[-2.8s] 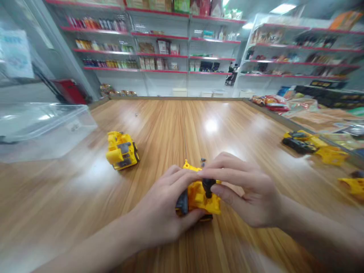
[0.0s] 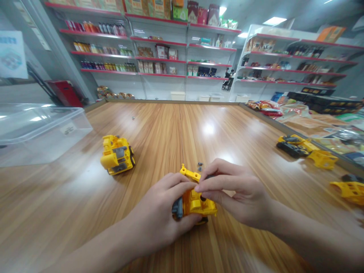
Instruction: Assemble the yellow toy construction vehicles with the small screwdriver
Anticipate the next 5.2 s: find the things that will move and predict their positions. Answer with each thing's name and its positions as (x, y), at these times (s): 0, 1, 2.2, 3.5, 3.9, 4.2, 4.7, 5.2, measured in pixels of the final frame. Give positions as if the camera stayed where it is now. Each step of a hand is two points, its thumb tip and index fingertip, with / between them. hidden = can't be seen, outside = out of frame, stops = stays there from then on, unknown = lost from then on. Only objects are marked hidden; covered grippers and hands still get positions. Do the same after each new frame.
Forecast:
yellow toy crane truck with grey cab: (192, 205) (192, 204) (193, 207) (189, 200) (189, 199) (189, 199) (185, 205) (183, 213)
small black screwdriver: (204, 194) (205, 187) (219, 169) (227, 176) (227, 177) (225, 180) (222, 166) (215, 172)
yellow toy crane arm: (193, 174) (193, 174) (200, 162) (209, 157) (209, 159) (205, 164) (195, 161) (193, 166)
left hand: (198, 215)/(204, 192) (198, 214)/(202, 192) (200, 220)/(204, 195) (196, 209)/(198, 188) (197, 208)/(198, 189) (198, 209)/(198, 189) (191, 190)/(188, 184) (182, 201)/(191, 182)
right hand: (209, 193)/(196, 190) (208, 192)/(203, 184) (206, 167)/(207, 179) (208, 178)/(206, 176) (209, 181)/(207, 177) (210, 183)/(210, 181) (211, 165)/(204, 156) (206, 172)/(198, 169)

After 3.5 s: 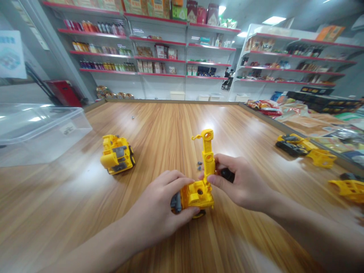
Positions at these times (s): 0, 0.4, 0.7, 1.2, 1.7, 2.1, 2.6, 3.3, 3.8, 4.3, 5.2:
yellow toy crane truck with grey cab: (189, 199) (189, 198) (189, 198) (185, 204) (183, 212) (179, 221) (177, 211) (175, 223) (188, 227) (190, 233) (190, 237)
small black screwdriver: (226, 175) (227, 176) (224, 179) (222, 165) (215, 171) (215, 174) (218, 176) (219, 184) (216, 180) (216, 183) (215, 184)
yellow toy crane arm: (209, 156) (209, 158) (204, 163) (195, 160) (193, 165) (194, 175) (186, 163) (185, 167) (191, 170) (191, 177) (193, 185)
small grey screw: (199, 168) (199, 168) hidden hidden hidden hidden hidden (197, 186) hidden hidden hidden
left hand: (196, 208)/(198, 187) (197, 207)/(198, 188) (198, 207)/(198, 188) (191, 188)/(188, 183) (182, 200)/(191, 181) (172, 212)/(198, 184) (184, 189)/(187, 173) (189, 191)/(193, 184) (194, 190)/(197, 188) (190, 194)/(196, 187) (192, 196)/(196, 195)
right hand: (208, 177)/(206, 175) (209, 180)/(207, 176) (210, 182)/(210, 180) (211, 164)/(203, 156) (206, 171)/(198, 168) (205, 175)/(202, 177) (199, 178)/(196, 176) (198, 190)/(197, 187) (196, 189)/(197, 185) (198, 187)/(197, 191) (195, 191)/(200, 194)

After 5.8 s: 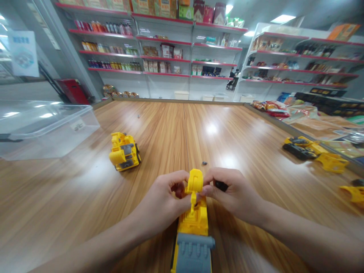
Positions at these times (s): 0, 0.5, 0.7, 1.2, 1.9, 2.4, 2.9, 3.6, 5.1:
yellow toy crane truck with grey cab: (193, 235) (191, 234) (190, 229) (188, 225) (192, 227) (192, 225) (190, 225) (191, 227) (193, 227)
small black screwdriver: (221, 185) (220, 169) (219, 171) (219, 185) stops
yellow toy crane arm: (195, 184) (192, 181) (188, 177) (184, 173) (190, 175) (188, 174) (187, 172) (190, 175) (193, 174)
small grey screw: hidden (199, 190) (197, 187) stops
left hand: (201, 194)/(199, 193) (197, 193)/(197, 191) (196, 190)/(197, 187) (196, 185)/(195, 183) (197, 189)/(198, 182) (197, 186)/(199, 182) (199, 186)/(198, 184) (198, 188)/(199, 183) (198, 189)/(199, 183)
right hand: (201, 190)/(204, 193) (216, 170)/(210, 166) (212, 174)/(219, 168) (204, 186)/(200, 186) (206, 186)/(203, 186) (205, 189)/(200, 188) (205, 187)/(202, 187) (205, 186)/(201, 187) (207, 188)/(205, 188)

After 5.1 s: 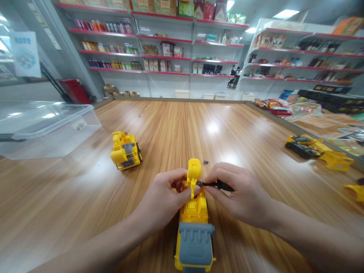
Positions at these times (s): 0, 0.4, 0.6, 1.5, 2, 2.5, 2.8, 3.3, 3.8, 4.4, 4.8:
left hand: (200, 188)/(201, 182) (199, 188)/(201, 183) (196, 190)/(200, 189) (199, 187)/(201, 183) (198, 190)/(201, 185) (196, 189)/(200, 184) (196, 189)/(200, 184) (193, 191)/(199, 188) (193, 191)/(199, 189) (194, 190)/(199, 188) (196, 189)/(199, 186)

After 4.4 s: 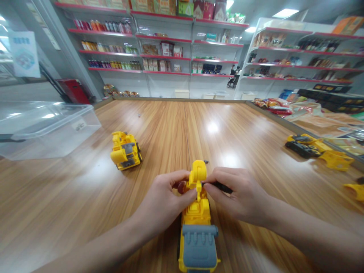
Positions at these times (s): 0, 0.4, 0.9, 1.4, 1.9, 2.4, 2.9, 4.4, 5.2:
yellow toy crane truck with grey cab: (198, 227) (198, 227) (200, 221) (200, 226) (197, 226) (196, 221) (197, 214) (199, 189) (201, 198)
small black screwdriver: (221, 187) (221, 187) (222, 183) (225, 180) (222, 169) (220, 162) (212, 168) (255, 155) (232, 180)
yellow toy crane arm: (198, 174) (200, 174) (200, 167) (201, 201) (199, 218) (197, 215) (193, 214) (192, 174) (197, 183)
small grey screw: (203, 184) (203, 184) (203, 184) (203, 183) (204, 183) (202, 180) hidden (213, 163) hidden
left hand: (195, 189)/(199, 187) (197, 188)/(199, 185) (197, 184)/(201, 178) (194, 190)/(203, 186) (195, 189)/(206, 185) (186, 187)/(213, 191) (190, 190)/(216, 198) (193, 182)/(195, 172) (202, 192)/(209, 180)
right hand: (209, 188)/(205, 190) (208, 190)/(204, 188) (209, 183)/(205, 182) (206, 182)/(211, 191) (208, 183)/(216, 189) (215, 163)/(208, 157) (210, 171)/(206, 169) (241, 160)/(255, 166) (211, 183)/(217, 182)

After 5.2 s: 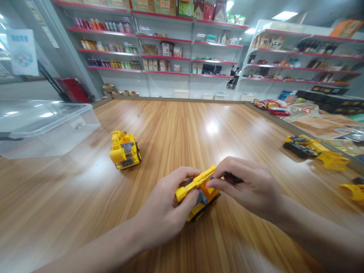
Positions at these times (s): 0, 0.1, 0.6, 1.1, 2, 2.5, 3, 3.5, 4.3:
yellow toy crane truck with grey cab: (200, 197) (201, 199) (200, 207) (201, 204) (195, 191) (194, 190) (197, 188) (200, 184) (200, 187)
small black screwdriver: (231, 179) (226, 183) (224, 190) (226, 188) (216, 189) (215, 179) (221, 180) stops
yellow toy crane arm: (196, 182) (197, 183) (200, 186) (197, 184) (188, 176) (187, 175) (192, 177) (197, 174) (200, 178)
small grey screw: hidden hidden hidden hidden hidden (194, 176) (199, 175) (204, 174) (205, 175)
left hand: (201, 192)/(207, 179) (202, 192)/(207, 181) (205, 197)/(207, 188) (205, 195)/(206, 187) (194, 180)/(191, 179) (193, 180)/(190, 180) (199, 189)/(197, 181) (204, 193)/(200, 183) (209, 198)/(200, 185)
right hand: (210, 182)/(216, 181) (207, 189)/(212, 187) (203, 202)/(209, 195) (214, 186)/(208, 188) (204, 197)/(202, 187) (208, 181)/(203, 176) (210, 179)/(205, 179) stops

